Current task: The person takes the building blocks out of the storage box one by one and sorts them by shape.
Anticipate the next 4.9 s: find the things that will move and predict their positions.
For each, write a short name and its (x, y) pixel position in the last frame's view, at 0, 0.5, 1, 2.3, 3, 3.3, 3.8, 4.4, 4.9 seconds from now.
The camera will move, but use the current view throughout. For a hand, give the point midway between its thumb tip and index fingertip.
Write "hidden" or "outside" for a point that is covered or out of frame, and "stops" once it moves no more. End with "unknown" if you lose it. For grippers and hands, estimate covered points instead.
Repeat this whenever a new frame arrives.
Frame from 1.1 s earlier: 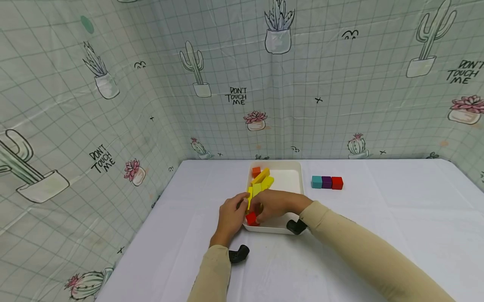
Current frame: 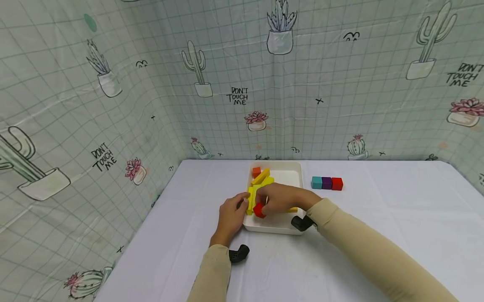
red cube: (259, 211) (269, 203) (283, 194) (330, 178) (351, 181) (349, 182) stops
right hand: (263, 208) (271, 202) (285, 191) (333, 172) (353, 176) (351, 177) (350, 180) (341, 167) (300, 164)

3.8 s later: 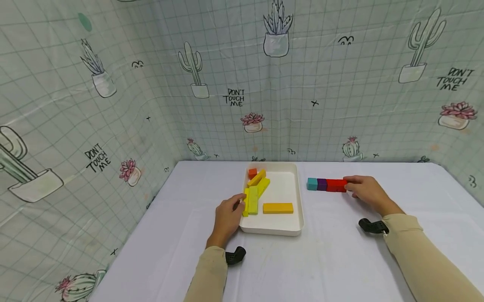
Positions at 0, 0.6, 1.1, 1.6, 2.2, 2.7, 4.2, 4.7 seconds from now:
right hand: (345, 181) (336, 168) (296, 166) (270, 171) (261, 165) (260, 169) (256, 175) (261, 167)

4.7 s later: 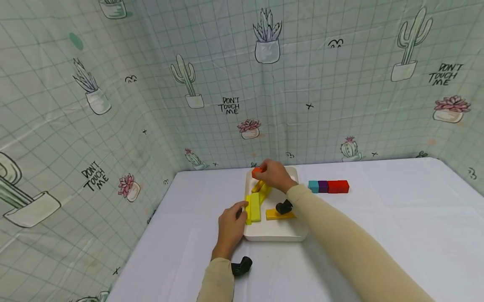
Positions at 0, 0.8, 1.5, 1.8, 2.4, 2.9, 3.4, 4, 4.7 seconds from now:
orange cube: (257, 173) (268, 183) (279, 186) (286, 182) (307, 183) (327, 178) (349, 181) (360, 184) (354, 186)
right hand: (260, 173) (268, 179) (278, 181) (286, 177) (309, 177) (329, 172) (352, 175) (361, 178) (358, 181)

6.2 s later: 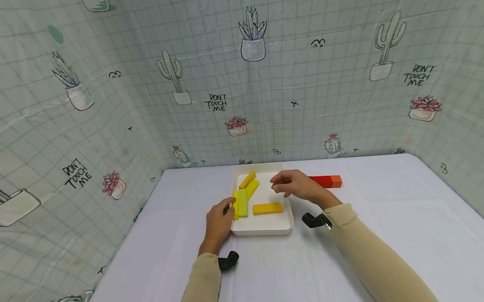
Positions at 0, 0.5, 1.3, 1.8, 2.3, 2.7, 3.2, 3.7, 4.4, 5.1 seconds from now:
golden yellow flat rectangular block: (268, 209) (268, 209) (269, 211) (267, 208) (270, 192) (288, 187) (298, 191) (306, 200) (308, 202) (302, 207)
right hand: (274, 185) (265, 197) (267, 209) (267, 206) (269, 189) (287, 181) (297, 180) (304, 190) (306, 192) (302, 196)

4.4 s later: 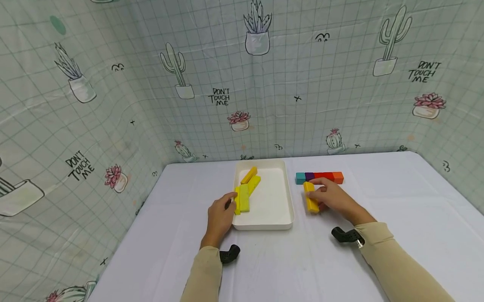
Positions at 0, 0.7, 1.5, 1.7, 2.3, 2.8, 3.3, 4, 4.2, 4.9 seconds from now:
lime yellow flat rectangular block: (244, 198) (244, 198) (244, 198) (244, 198) (244, 198) (244, 198) (244, 198) (243, 200) (244, 198) (264, 185)
right hand: (308, 188) (304, 192) (306, 193) (307, 190) (279, 182) (257, 188) (250, 191) (246, 193) (247, 192) (268, 178)

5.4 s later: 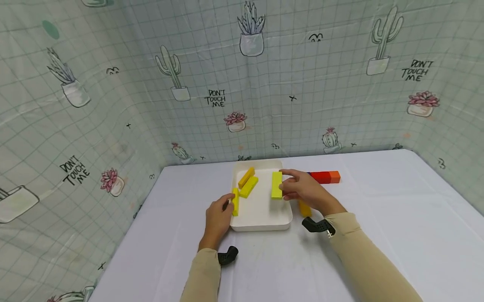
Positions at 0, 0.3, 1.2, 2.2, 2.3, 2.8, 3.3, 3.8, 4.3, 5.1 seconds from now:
lime yellow flat rectangular block: (277, 185) (287, 182) (315, 194) (316, 203) (316, 203) (313, 203) stops
right hand: (281, 178) (291, 175) (317, 186) (316, 195) (316, 195) (315, 197) (312, 191) (280, 186) (260, 185) (254, 180)

